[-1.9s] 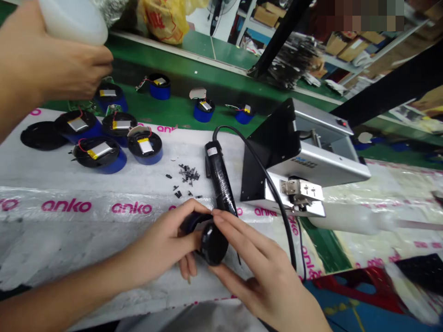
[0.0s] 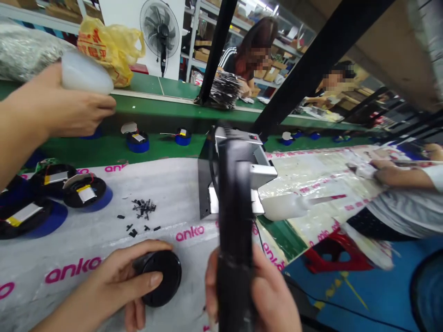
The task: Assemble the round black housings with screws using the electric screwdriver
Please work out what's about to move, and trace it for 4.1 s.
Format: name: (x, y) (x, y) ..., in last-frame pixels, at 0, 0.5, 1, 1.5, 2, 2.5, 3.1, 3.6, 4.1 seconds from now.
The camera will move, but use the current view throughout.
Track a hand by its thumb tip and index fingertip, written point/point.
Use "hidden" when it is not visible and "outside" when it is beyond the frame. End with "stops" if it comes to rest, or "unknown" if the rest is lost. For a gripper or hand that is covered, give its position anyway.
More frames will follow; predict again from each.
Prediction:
round black lid: (161, 278) (174, 270) (177, 268) (176, 267) (179, 269) (184, 261) stops
round blue and black housing: (155, 274) (168, 267) (170, 266) (168, 267) (171, 267) (179, 260) stops
black electric screwdriver: (235, 240) (368, 228) (279, 246) (218, 265) hidden (347, 178) hidden hidden (386, 179)
left hand: (169, 271)/(174, 250) (182, 265)/(182, 243) (182, 265)/(185, 244) (181, 266)/(187, 250) (183, 265)/(187, 245) (184, 284)/(187, 236) (187, 287)/(191, 238) (188, 286)/(192, 245) (181, 283)/(189, 239)

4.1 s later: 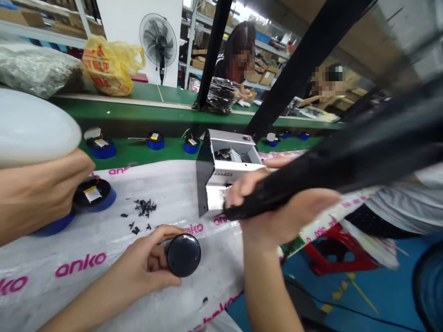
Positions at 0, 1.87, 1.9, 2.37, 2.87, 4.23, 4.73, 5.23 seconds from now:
round black lid: (184, 255) (181, 254) (181, 254) (168, 255) (163, 248) (110, 148) stops
round blue and black housing: (179, 254) (176, 252) (176, 252) (163, 254) (157, 248) (110, 155) stops
black electric screwdriver: (332, 164) (225, 181) (232, 181) (191, 219) (175, 220) stops
round blue and black housing: outside outside outside outside outside outside outside (157, 278)
right hand: (331, 187)/(264, 166) (207, 240)/(184, 199) (230, 224)/(197, 190) (203, 239)/(190, 201) (176, 264)/(151, 222) (186, 226)/(180, 205) unknown

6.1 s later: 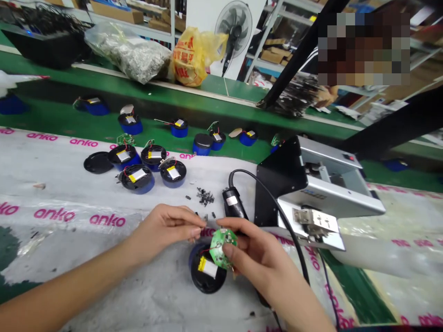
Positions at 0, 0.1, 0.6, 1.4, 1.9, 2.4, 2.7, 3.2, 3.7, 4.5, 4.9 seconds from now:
round green circuit board with grey back: (224, 247) (220, 247) (218, 246) (208, 256) (214, 253) (223, 266) (237, 258) (219, 267) (207, 259) (197, 242) (194, 241)
left hand: (203, 233)/(205, 227) (206, 234)/(207, 230) (208, 246)/(207, 241) (203, 246)/(208, 246) (207, 257)/(211, 252) (214, 231)/(215, 235) (216, 229)/(217, 231) (207, 233)/(209, 231) (195, 230)/(196, 221) (195, 220)/(194, 232) (194, 219)/(193, 233)
right hand: (222, 246)/(215, 225) (224, 246)/(220, 217) (218, 248)/(219, 230) (235, 246)/(228, 246) (211, 280)/(222, 237) (226, 276)/(219, 238) (239, 269)/(237, 240) (220, 276)/(232, 288) (206, 272)/(212, 279) (204, 255)/(193, 240) (199, 252)/(189, 238)

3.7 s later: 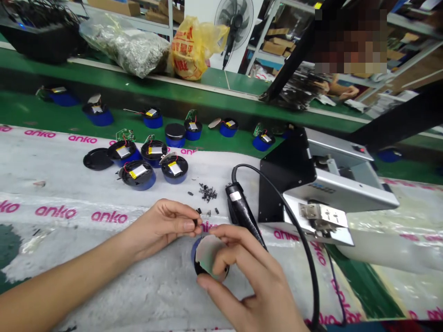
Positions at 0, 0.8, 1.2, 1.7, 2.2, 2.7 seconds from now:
round green circuit board with grey back: (211, 255) (201, 238) (198, 237) (219, 248) (227, 275) (222, 274)
left hand: (199, 226)/(198, 217) (198, 216)/(197, 228) (197, 215)/(196, 228) (211, 276)/(219, 234) (215, 282)/(219, 263) (218, 245)/(221, 230)
right hand: (210, 268)/(217, 275) (208, 251)/(196, 236) (202, 248)/(192, 234) (220, 259)/(214, 227) (227, 289)/(230, 260) (222, 289)/(227, 250)

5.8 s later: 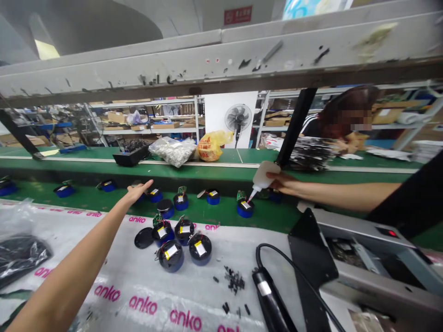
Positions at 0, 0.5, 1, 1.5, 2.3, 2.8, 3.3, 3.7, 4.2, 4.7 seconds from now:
round blue and black housing: hidden (142, 198) (106, 271) (118, 278) stops
round blue and black housing: (155, 196) (154, 196) (119, 285) (145, 288) stops
round black lid: (145, 238) (145, 238) (145, 238) (145, 238) (145, 238) (134, 237) outside outside outside outside

